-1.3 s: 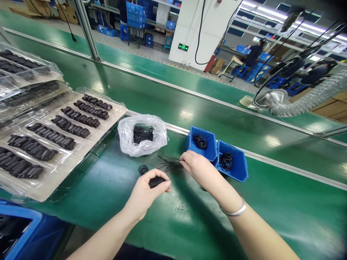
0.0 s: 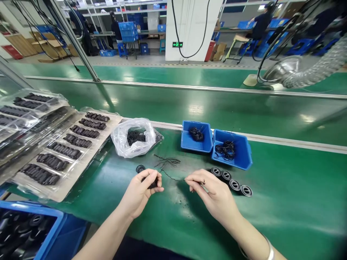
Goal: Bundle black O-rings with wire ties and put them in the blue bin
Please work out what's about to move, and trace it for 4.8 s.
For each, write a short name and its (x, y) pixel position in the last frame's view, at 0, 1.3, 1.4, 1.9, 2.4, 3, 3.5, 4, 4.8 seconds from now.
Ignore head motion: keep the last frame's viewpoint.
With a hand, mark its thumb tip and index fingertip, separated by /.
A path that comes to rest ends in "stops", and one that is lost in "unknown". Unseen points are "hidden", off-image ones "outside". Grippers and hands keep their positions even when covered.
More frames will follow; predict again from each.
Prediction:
bundle of black O-rings: (152, 183) (173, 180) (174, 181) (173, 189) (169, 196) (165, 206) (163, 215) (163, 216) (165, 202)
black wire tie: (173, 178) (195, 176) (196, 177) (192, 180) (191, 186) (184, 188) (182, 203) (176, 209) (186, 182)
left hand: (158, 172)/(161, 179) (166, 167)/(178, 163) (168, 170)/(180, 166) (170, 182)/(182, 177) (163, 186)/(173, 192) (160, 196)/(169, 197) (164, 197)/(169, 216) (170, 199)/(171, 215) (170, 201)/(176, 202)
right hand: (191, 181)/(184, 185) (182, 180)/(180, 185) (182, 180)/(181, 185) (180, 185)/(181, 191) (179, 195)/(180, 193) (174, 200)/(177, 199) (178, 211)/(178, 214) (182, 210)/(172, 212) (174, 191)/(177, 198)

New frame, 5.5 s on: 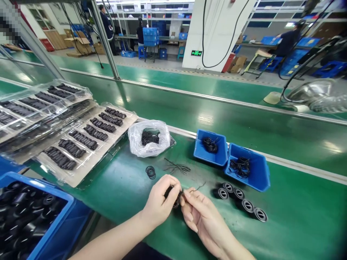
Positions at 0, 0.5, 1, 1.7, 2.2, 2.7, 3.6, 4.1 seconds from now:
bundle of black O-rings: (176, 199) (178, 192) stops
black wire tie: (195, 190) (203, 192) (197, 189) stops
loose bunch of black O-rings: (151, 172) (151, 173) (152, 175) (158, 176) hidden hidden (144, 154) (152, 156)
left hand: (179, 187)/(179, 193) (154, 174)/(159, 169) (151, 170)/(155, 172) (153, 176)/(156, 175) (160, 177)/(154, 175) (158, 174)/(155, 174) (148, 151)/(146, 152) (153, 154)/(153, 155)

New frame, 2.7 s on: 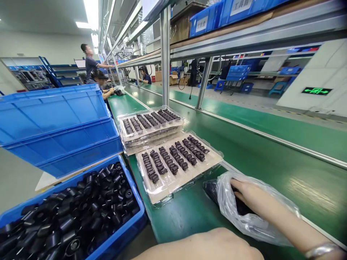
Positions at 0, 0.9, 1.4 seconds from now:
loose bunch of black O-rings: hidden (263, 242) outside
left hand: outside (272, 244)/(262, 238) outside
right hand: (239, 192)/(230, 190) (273, 215)/(270, 215) outside

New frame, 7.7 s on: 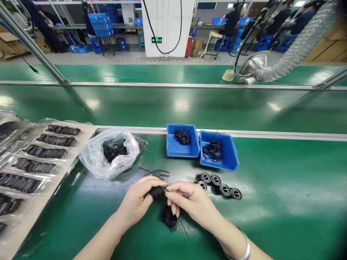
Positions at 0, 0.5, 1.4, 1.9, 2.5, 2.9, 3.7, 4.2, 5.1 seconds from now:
loose bunch of black O-rings: (157, 192) (149, 186) (155, 197) (150, 186) (157, 195) (147, 185) (156, 193) (155, 195) (156, 192)
small stack of black O-rings: hidden (186, 170) (178, 186) (186, 173) (183, 186) (188, 173) (187, 185) stops
left hand: (153, 189)/(165, 186) (153, 182)/(157, 181) (154, 192)/(167, 189) (153, 182)/(158, 179) (155, 191)/(168, 187) (150, 180)/(155, 179) (158, 189)/(163, 188) (160, 193)/(165, 190) (161, 190)/(162, 187)
right hand: (167, 194)/(166, 197) (185, 174)/(181, 178) (167, 195)/(173, 202) (182, 175)/(179, 177) (167, 195)/(171, 201) (183, 175)/(180, 177) (170, 190)/(170, 198) (172, 187)/(176, 199) (168, 192)/(169, 197)

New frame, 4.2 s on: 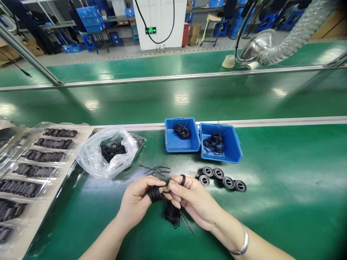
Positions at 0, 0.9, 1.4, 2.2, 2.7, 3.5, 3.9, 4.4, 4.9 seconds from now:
loose bunch of black O-rings: (155, 194) (157, 190) (149, 182) (155, 192) (151, 184) (156, 191) (151, 183) (156, 190) (153, 185)
small stack of black O-rings: (183, 180) (186, 180) (188, 166) (183, 179) (186, 169) (184, 179) (185, 169) (183, 181) (188, 168)
left hand: (160, 191)/(165, 187) (161, 187)/(162, 184) (154, 178)/(157, 174) (161, 188)/(165, 184) (156, 178)/(157, 177) (162, 188)/(166, 185) (157, 178)/(158, 176) (160, 188)/(165, 185) (158, 179)/(160, 177)
right hand: (171, 185)/(176, 196) (168, 189)/(169, 194) (185, 167)/(181, 170) (170, 188)/(172, 193) (183, 169)/(179, 172) (168, 187)/(173, 197) (180, 170)/(176, 172) (165, 191)/(165, 194) (181, 168)/(177, 171)

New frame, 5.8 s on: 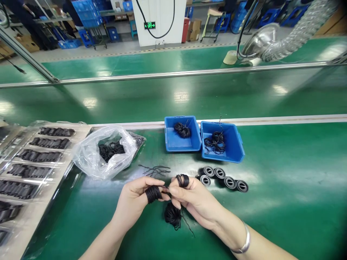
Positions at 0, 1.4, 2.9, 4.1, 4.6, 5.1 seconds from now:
small stack of black O-rings: (183, 181) (183, 180) (183, 180) (185, 175) (186, 174) (182, 184)
left hand: (161, 188)/(163, 185) (161, 190)/(169, 187) (161, 189)/(165, 186) (158, 186)/(165, 182) (156, 184)/(164, 181) (157, 187)/(167, 182)
right hand: (170, 189)/(173, 196) (170, 189)/(174, 195) (169, 185)/(173, 195) (174, 178)/(176, 185) (174, 177)/(177, 186) (165, 191)/(171, 201)

